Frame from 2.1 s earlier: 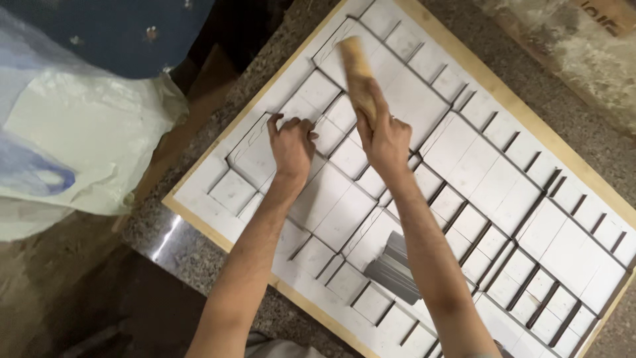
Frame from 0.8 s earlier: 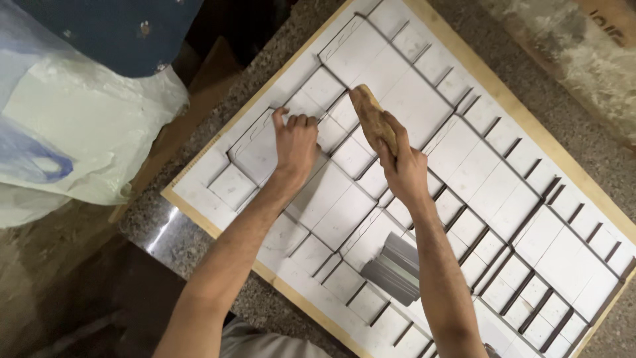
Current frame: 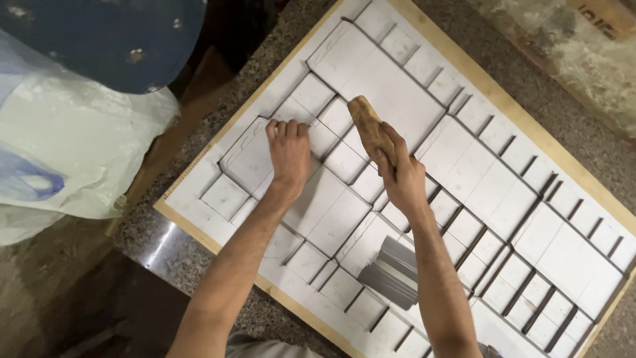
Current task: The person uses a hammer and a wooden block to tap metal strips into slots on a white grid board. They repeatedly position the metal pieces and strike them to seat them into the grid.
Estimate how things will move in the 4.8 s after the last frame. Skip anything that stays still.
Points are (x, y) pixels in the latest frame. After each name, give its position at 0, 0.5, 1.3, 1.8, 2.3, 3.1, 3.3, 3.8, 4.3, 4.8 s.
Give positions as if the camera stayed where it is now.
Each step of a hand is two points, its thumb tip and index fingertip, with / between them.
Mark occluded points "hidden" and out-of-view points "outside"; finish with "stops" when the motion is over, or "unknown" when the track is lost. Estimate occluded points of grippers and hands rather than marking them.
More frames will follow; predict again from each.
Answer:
wooden block: (372, 130) (371, 123) (370, 134) (326, 117) (333, 112) (327, 123) (310, 123) (321, 169) (243, 252) (242, 210)
hammer with wooden handle: (490, 351) (490, 351) (490, 351) (490, 351) (490, 351) (490, 351) (490, 351) (490, 351) outside outside
left hand: (301, 136)/(302, 128) (303, 147)/(302, 133) (301, 131)/(303, 122) (295, 139)/(299, 124) (294, 138)/(284, 123) (203, 166)/(195, 163) (198, 165)/(192, 160) (206, 197)/(194, 184) (263, 267)/(248, 238) (231, 227)/(235, 198)
right hand: (377, 147)/(386, 120) (381, 147)/(388, 121) (378, 160)/(387, 132) (333, 143)/(335, 117) (340, 150)/(347, 122) (313, 151)/(318, 125) (314, 148)/(320, 126) (324, 203)/(337, 177) outside outside

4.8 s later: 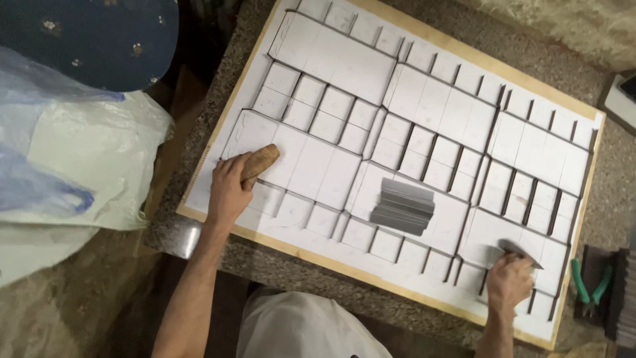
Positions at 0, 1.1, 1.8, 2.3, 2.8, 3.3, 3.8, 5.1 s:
wooden block: (255, 164) (223, 112) (233, 106) (210, 98) (235, 97) (284, 102) (286, 104) (280, 96)
hammer with wooden handle: (512, 262) (320, 190) (388, 237) (320, 207) (363, 211) (372, 208) (354, 214) (338, 169)
left hand: (250, 182)/(247, 155) (217, 126)/(212, 104) (223, 118)/(222, 93) (207, 115)/(197, 93) (230, 110)/(225, 87) (278, 108)/(289, 89) (270, 106)/(286, 94) (270, 100)/(283, 85)
right hand: (504, 258)/(521, 267) (285, 150)/(291, 159) (355, 191)/(351, 196) (283, 166)/(286, 174) (322, 157)/(322, 163) (329, 148)/(349, 128) (311, 156)/(320, 142) (309, 135)/(320, 126)

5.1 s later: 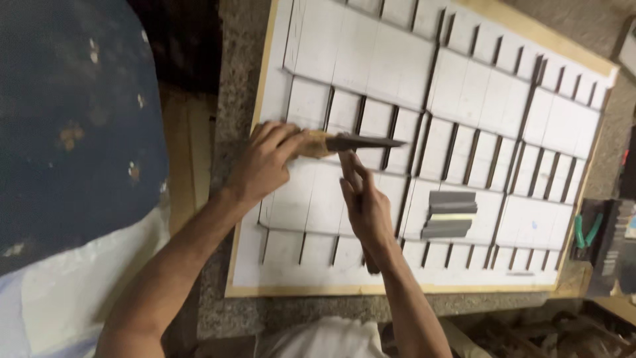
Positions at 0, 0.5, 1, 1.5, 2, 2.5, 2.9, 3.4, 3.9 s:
wooden block: (305, 144) (308, 147) (317, 117) (311, 118) (313, 103) (303, 122) (304, 156) (283, 192) (287, 191)
hammer with wooden handle: (352, 173) (376, 194) (390, 159) (359, 141) (366, 114) (401, 157) (348, 174) (368, 224) (355, 204)
left hand: (291, 150)/(307, 131) (284, 152)/(305, 133) (295, 131)/(312, 104) (301, 131)/(309, 103) (299, 120)/(304, 92) (287, 137)/(293, 110) (290, 166)/(301, 143) (264, 200)/(271, 177) (282, 193)/(284, 177)
right hand: (350, 189)/(359, 172) (352, 189)/(367, 169) (372, 165)/(391, 144) (356, 148)/(369, 126) (350, 127)/(364, 102) (393, 172)/(415, 144) (343, 187)/(353, 167) (374, 239)/(361, 216) (374, 219)/(345, 203)

